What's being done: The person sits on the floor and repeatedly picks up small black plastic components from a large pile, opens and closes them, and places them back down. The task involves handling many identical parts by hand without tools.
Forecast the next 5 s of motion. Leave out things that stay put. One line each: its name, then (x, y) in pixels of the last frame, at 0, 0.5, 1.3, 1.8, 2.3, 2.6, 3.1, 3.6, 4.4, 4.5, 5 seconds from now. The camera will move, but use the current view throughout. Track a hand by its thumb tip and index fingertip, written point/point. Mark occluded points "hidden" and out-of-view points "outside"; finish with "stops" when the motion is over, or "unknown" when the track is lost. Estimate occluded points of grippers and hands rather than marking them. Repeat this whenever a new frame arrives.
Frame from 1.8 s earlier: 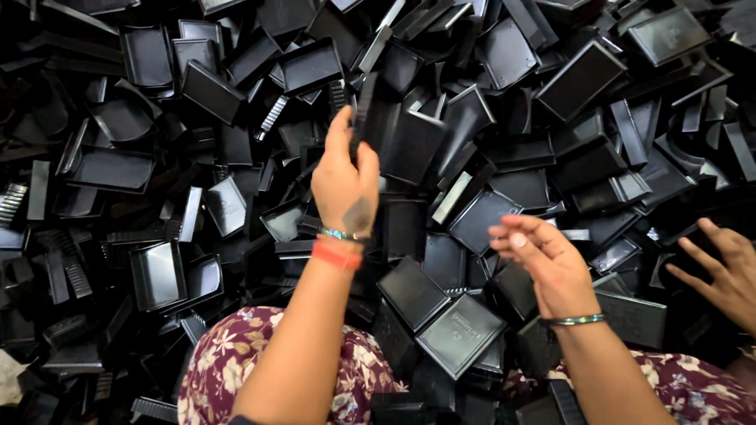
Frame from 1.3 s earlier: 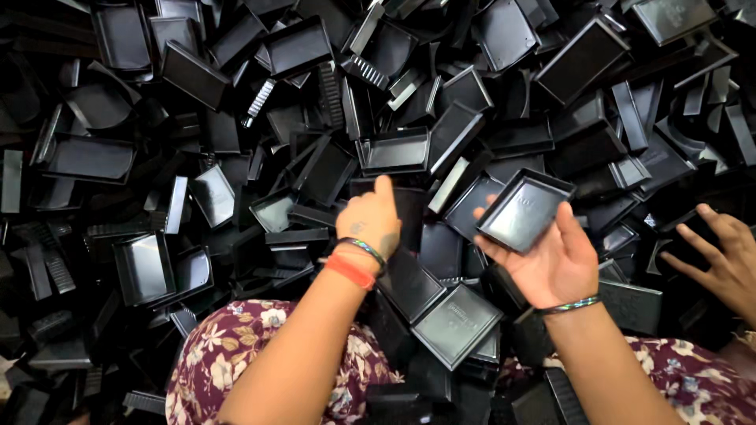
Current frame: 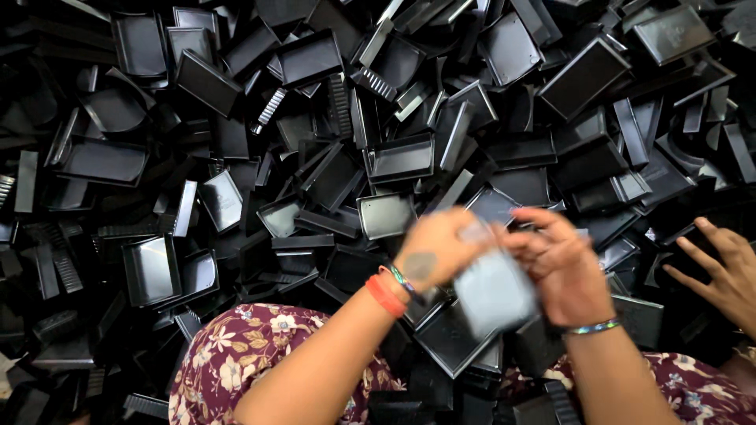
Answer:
black plastic tray: hidden (444, 145) (489, 227) (505, 220) (479, 230) (473, 233) (486, 384) hidden hidden hidden hidden
ribbed black plastic part: (339, 106) (339, 106) (339, 98) (437, 166) (469, 231) (459, 230) (473, 394) hidden hidden hidden hidden
ribbed black plastic case: hidden hidden hidden hidden (345, 171) (345, 171) (332, 156) (499, 232) (475, 220) (472, 230) (505, 235)
left hand: (502, 253)/(485, 249) (453, 192)/(443, 182) (356, 113)/(325, 103) (446, 196)/(400, 138) (486, 264)/(463, 189) (484, 257)/(458, 197) (346, 161)/(321, 138) (505, 280)/(490, 209) (452, 221)/(457, 186) (449, 223)/(452, 187) (474, 254)/(455, 180)
right hand: (554, 243)/(520, 220) (509, 246)/(512, 212) (521, 230)/(495, 225) (535, 240)/(506, 211) (508, 246)/(491, 218) (486, 262)/(482, 225) (538, 397)/(473, 346) (514, 246)/(513, 211) (506, 266)/(509, 220) (496, 284)/(488, 230) (525, 253)/(514, 218)

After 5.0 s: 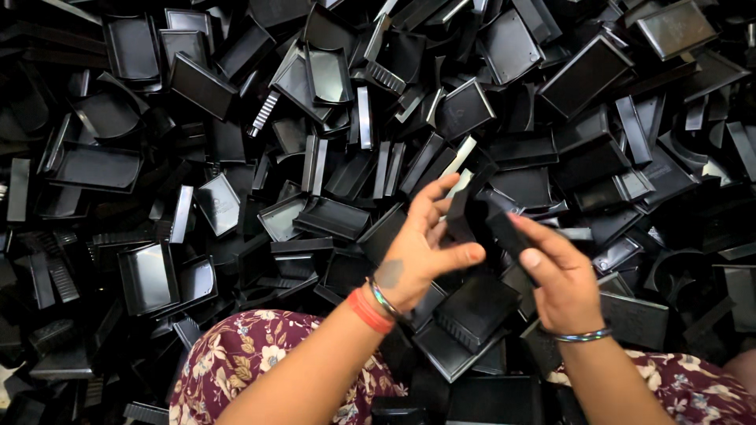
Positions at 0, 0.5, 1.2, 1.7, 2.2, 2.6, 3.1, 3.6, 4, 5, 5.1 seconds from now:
ribbed black plastic case: (508, 236) (486, 249) (478, 307) hidden hidden hidden hidden hidden hidden hidden hidden
ribbed black plastic case: (385, 78) (385, 78) (384, 78) (468, 170) (473, 254) (486, 246) (500, 234) (483, 239) (532, 265) (471, 308) (471, 308)
ribbed black plastic part: (266, 111) (266, 111) (266, 111) (266, 111) (266, 111) (266, 111) (266, 111) (266, 111) (266, 111) (283, 137) (301, 142)
left hand: (477, 257)/(456, 181) (483, 250)/(466, 207) (391, 120)/(394, 92) (456, 193)/(439, 150) (490, 257)/(480, 204) (482, 256)/(465, 201) (468, 252)/(468, 198) (481, 260)/(472, 199) (527, 310)/(501, 251) (297, 141)/(282, 128) (305, 147)/(290, 132)
right hand: (527, 254)/(517, 218) (483, 292)/(488, 234) (532, 389)/(484, 365) (484, 282)/(530, 208) (480, 283)/(487, 223) (516, 262)/(497, 228) (533, 247)/(519, 213) (508, 263)/(494, 227) (570, 255)/(558, 225) (492, 260)/(483, 254) (490, 258)/(481, 252)

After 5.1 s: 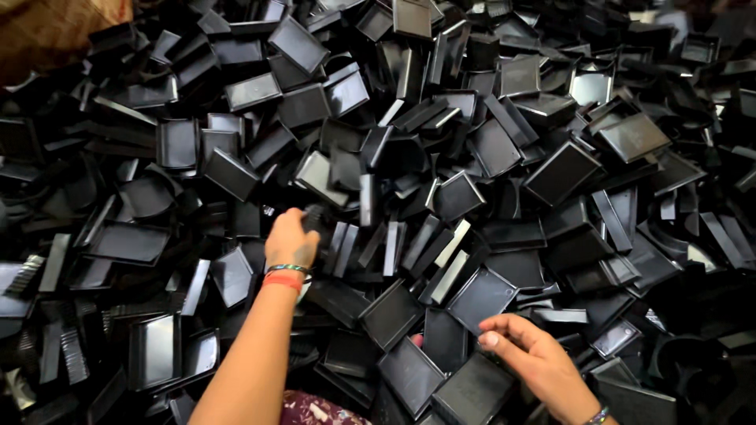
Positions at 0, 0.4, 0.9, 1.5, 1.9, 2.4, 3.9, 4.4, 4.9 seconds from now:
ribbed black plastic part: (312, 221) (487, 337) (546, 300) (510, 315) (519, 313) (515, 313) (477, 385) hidden hidden
black plastic case half: hidden hidden (379, 241) (485, 317) (485, 317) (485, 314) hidden hidden hidden
ribbed black plastic part: hidden hidden hidden hidden hidden hidden (417, 277) (524, 323) (520, 312)
black plastic case half: hidden hidden hidden hidden hidden hidden hidden (419, 247) (450, 275)
left hand: (315, 224)/(302, 211) (460, 331)/(468, 310) (404, 282)/(387, 246) (503, 330)/(490, 279) (500, 338)/(484, 275) (497, 333)/(474, 276) (405, 276)/(407, 259) (436, 293)/(442, 263) (448, 282)/(438, 271)
right hand: (491, 338)/(482, 331) (487, 364)/(496, 302) (571, 318)/(532, 272) (503, 342)/(533, 282) (540, 317)/(523, 283) (525, 318)/(518, 290) (543, 304)/(522, 293) (551, 290)/(506, 285) (535, 311)/(517, 279)

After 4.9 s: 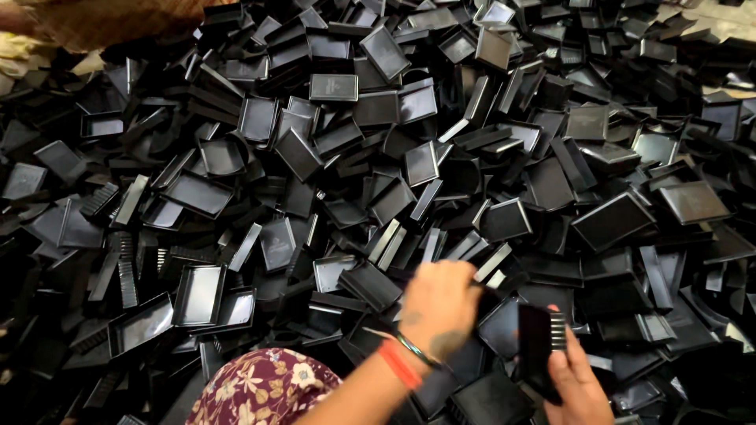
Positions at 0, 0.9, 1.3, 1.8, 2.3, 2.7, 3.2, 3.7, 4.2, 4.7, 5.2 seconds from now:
ribbed black plastic part: (541, 348) (523, 346) outside (487, 406) (487, 406) (487, 406) hidden hidden hidden hidden hidden
black plastic case half: (482, 295) (502, 338) outside hidden hidden hidden hidden hidden hidden hidden hidden
ribbed black plastic part: hidden hidden hidden (327, 213) (524, 351) (538, 333) (536, 330) (531, 324) (553, 333) (525, 358) (484, 407)
black plastic case half: hidden hidden hidden hidden hidden (380, 263) (513, 318) (512, 317) (525, 334) (515, 364) hidden
left hand: (479, 301)/(471, 288) (516, 348)/(489, 299) (533, 414)/(545, 403) (336, 232)/(334, 224) (458, 333)/(451, 284) (396, 278)/(396, 268) (530, 338)/(513, 269) (537, 332)/(512, 272) (539, 339)/(523, 285) (533, 326)/(502, 315) (421, 261)/(403, 239)
right hand: (558, 350)/(544, 315) (510, 388)/(529, 336) (658, 363)/(594, 334) (569, 344)/(546, 337) (570, 359)/(520, 335) (569, 348)/(537, 329) (542, 365)/(546, 320) (546, 363)/(548, 323) (562, 362)/(559, 328) (533, 383)/(531, 341) (565, 347)/(539, 340)

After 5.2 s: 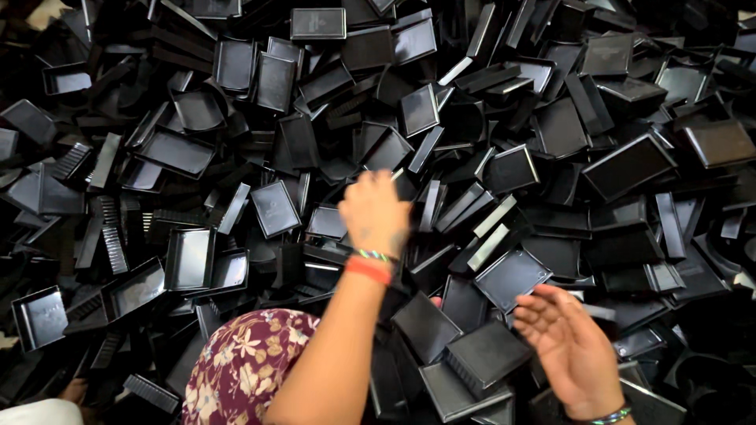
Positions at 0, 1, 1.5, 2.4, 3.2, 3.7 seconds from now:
black plastic tray: (396, 189) (545, 296) (560, 279) (559, 302) (522, 303) (540, 308)
black plastic case half: hidden (421, 190) (476, 235) (527, 270) (478, 286) (492, 293)
left hand: (421, 216)/(401, 194) (426, 212)/(422, 211) (475, 238)/(467, 205) (546, 300)/(525, 232) (483, 287)/(465, 255) (495, 317)/(498, 275)
right hand: (567, 298)/(541, 292) (524, 323)/(566, 279) (541, 300)/(567, 275) (566, 313)/(556, 283) (487, 326)/(500, 298) (506, 311)/(518, 286)

